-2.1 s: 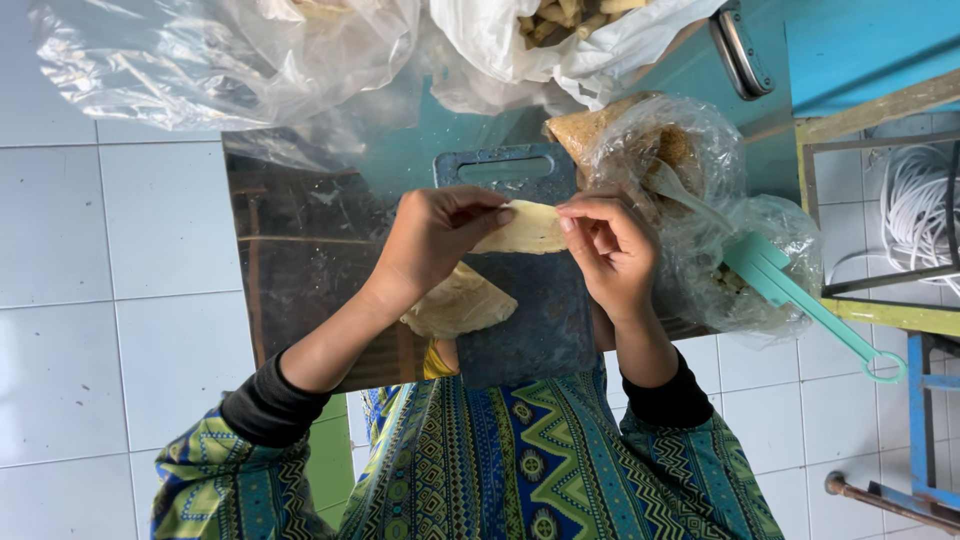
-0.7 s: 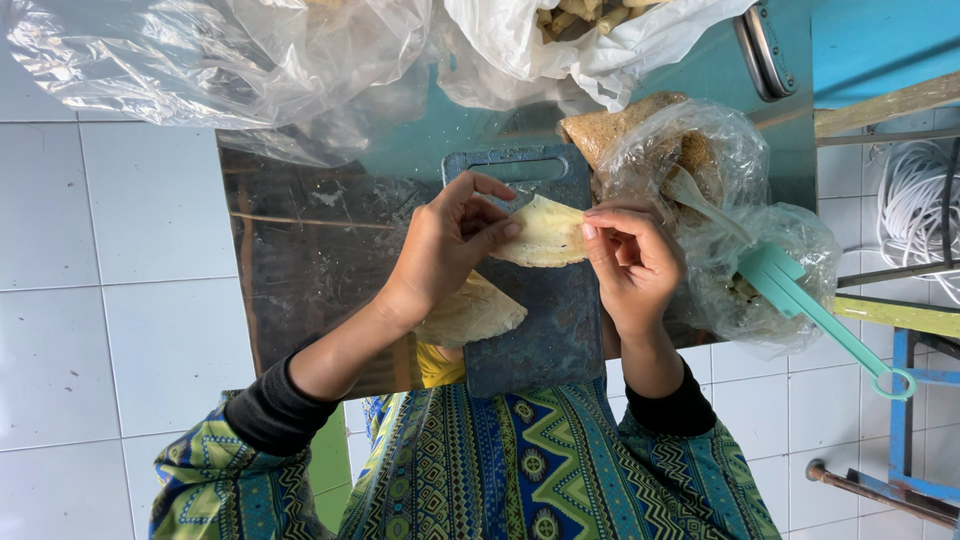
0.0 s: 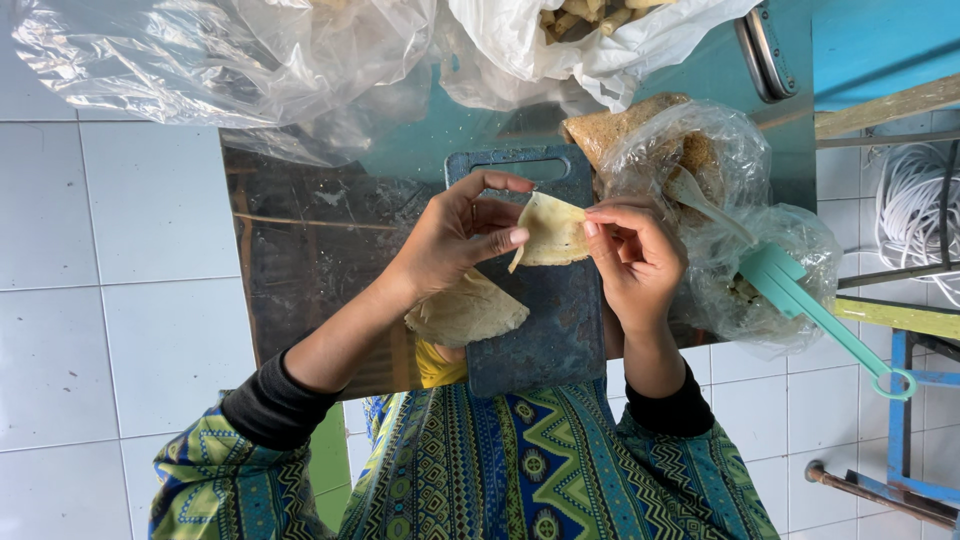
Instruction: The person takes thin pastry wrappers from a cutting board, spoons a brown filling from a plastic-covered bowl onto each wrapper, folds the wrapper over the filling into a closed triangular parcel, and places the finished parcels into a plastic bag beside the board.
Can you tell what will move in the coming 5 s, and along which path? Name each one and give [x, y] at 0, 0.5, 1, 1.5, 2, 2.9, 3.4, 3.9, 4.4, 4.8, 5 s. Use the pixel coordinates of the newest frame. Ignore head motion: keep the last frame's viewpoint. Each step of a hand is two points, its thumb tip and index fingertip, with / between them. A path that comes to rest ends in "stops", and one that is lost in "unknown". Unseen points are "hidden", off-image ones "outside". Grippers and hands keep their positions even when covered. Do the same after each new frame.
thin fan-shaped pastry wrapper: [550, 233] [530, 234] [518, 235] [526, 224] [523, 219] stops
stack of pastry wrappers: [468, 310] [468, 310] [468, 310] [468, 310] [468, 310] [457, 298] [485, 310] [494, 310] [491, 311] [465, 305] [467, 315]
left hand: [522, 237]/[527, 190] [506, 214]/[500, 174] [507, 210]/[509, 183] [501, 215]/[505, 185] [493, 213]/[498, 201] [443, 292]/[420, 266] [470, 342]/[433, 260] [481, 349]/[458, 275] [478, 349]/[462, 278] [462, 319]/[413, 260] [452, 319]/[407, 266]
right hand: [589, 224]/[595, 216] [568, 228]/[569, 223] [554, 238]/[544, 227] [560, 231]/[552, 217] [556, 230]/[543, 208] [491, 296]/[484, 284] [478, 336]/[496, 310] [492, 330]/[497, 319] [492, 332]/[503, 319] [513, 300]/[511, 290] [537, 288]/[528, 283]

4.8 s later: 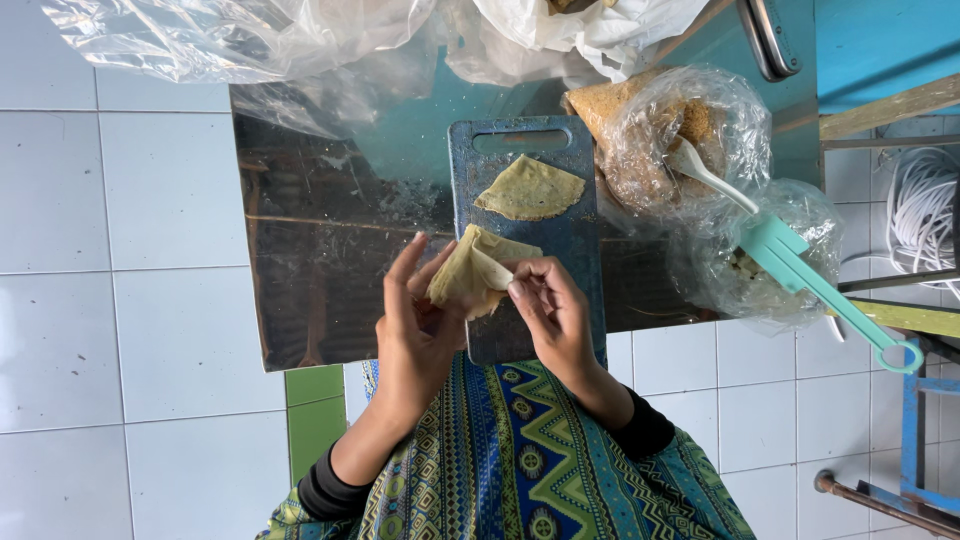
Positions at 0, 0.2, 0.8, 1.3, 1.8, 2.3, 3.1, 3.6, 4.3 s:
stack of pastry wrappers: [465, 274] [467, 280] [461, 287] [425, 279] [388, 280] stops
thin fan-shaped pastry wrapper: [494, 272] [506, 272] [517, 278] [530, 269] [528, 283] [514, 297] [520, 301] [526, 292] [515, 290]
left hand: [463, 298]/[416, 238] [454, 298]/[410, 243] [446, 313]/[405, 275] [379, 286]/[340, 255] [462, 292]/[439, 251] [510, 305]/[501, 288] [511, 295]/[509, 281] [515, 301]/[494, 253] [506, 303]/[483, 237]
right hand: [516, 284]/[513, 275] [539, 271]/[530, 268] [523, 289]/[530, 266] [555, 268]/[552, 263] [555, 291]/[544, 276] [544, 291]/[530, 285] [534, 277]/[534, 275] [554, 262]/[561, 257] [530, 287]/[542, 277]

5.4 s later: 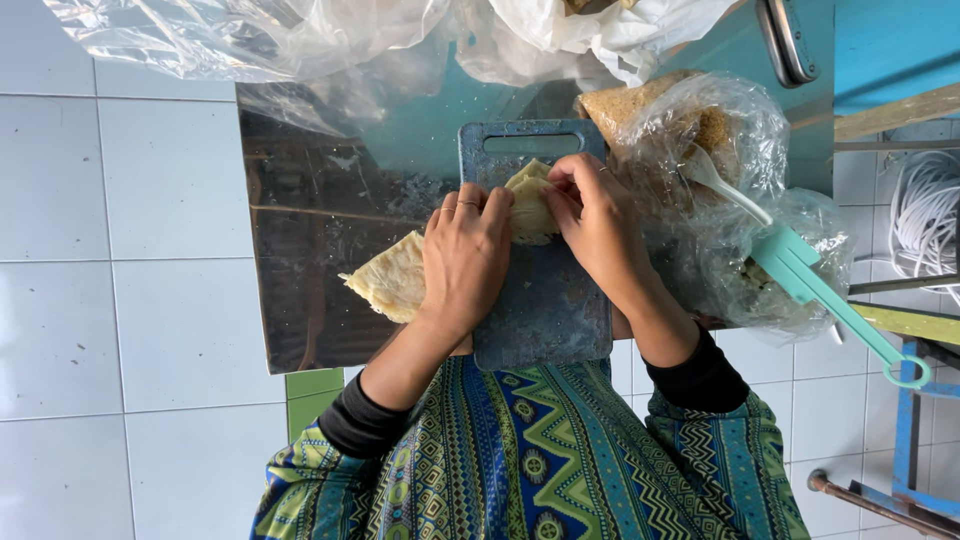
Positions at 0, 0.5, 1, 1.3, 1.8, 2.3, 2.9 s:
stack of pastry wrappers: [391, 279] [391, 279] [391, 279] [391, 279] [391, 279] [391, 279] [425, 281]
left hand: [504, 216]/[506, 201] [497, 220]/[527, 181] [500, 222]/[523, 177] [513, 226]/[530, 190] [510, 224]/[524, 190] [504, 225]/[520, 193] [401, 290]/[360, 282]
right hand: [546, 192]/[556, 178] [551, 191]/[545, 176] [554, 200]/[535, 169] [554, 195]/[557, 183] [554, 207]/[534, 179] [554, 193]/[544, 168] [570, 206]/[561, 192]

